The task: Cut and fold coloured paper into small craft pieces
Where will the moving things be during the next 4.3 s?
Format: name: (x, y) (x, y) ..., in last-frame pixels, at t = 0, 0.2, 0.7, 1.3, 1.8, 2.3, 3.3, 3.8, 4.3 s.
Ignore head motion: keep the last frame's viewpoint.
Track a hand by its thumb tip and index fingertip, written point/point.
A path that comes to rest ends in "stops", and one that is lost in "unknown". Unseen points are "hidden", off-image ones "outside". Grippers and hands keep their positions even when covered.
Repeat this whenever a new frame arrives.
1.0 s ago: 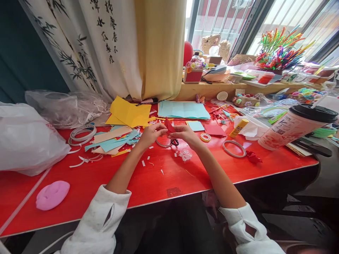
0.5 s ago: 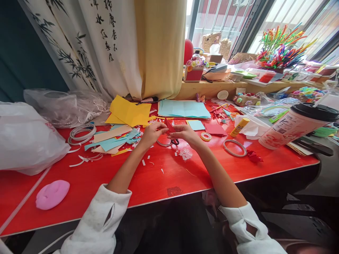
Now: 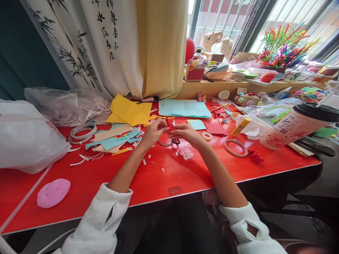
left hand: (169, 128)/(167, 127) (169, 128)/(168, 128) (170, 128)/(167, 128) (169, 128)/(167, 128) (171, 126)/(168, 130) (166, 122)/(167, 123) (171, 126)/(169, 130) (172, 127)/(169, 129) (169, 125)/(164, 129)

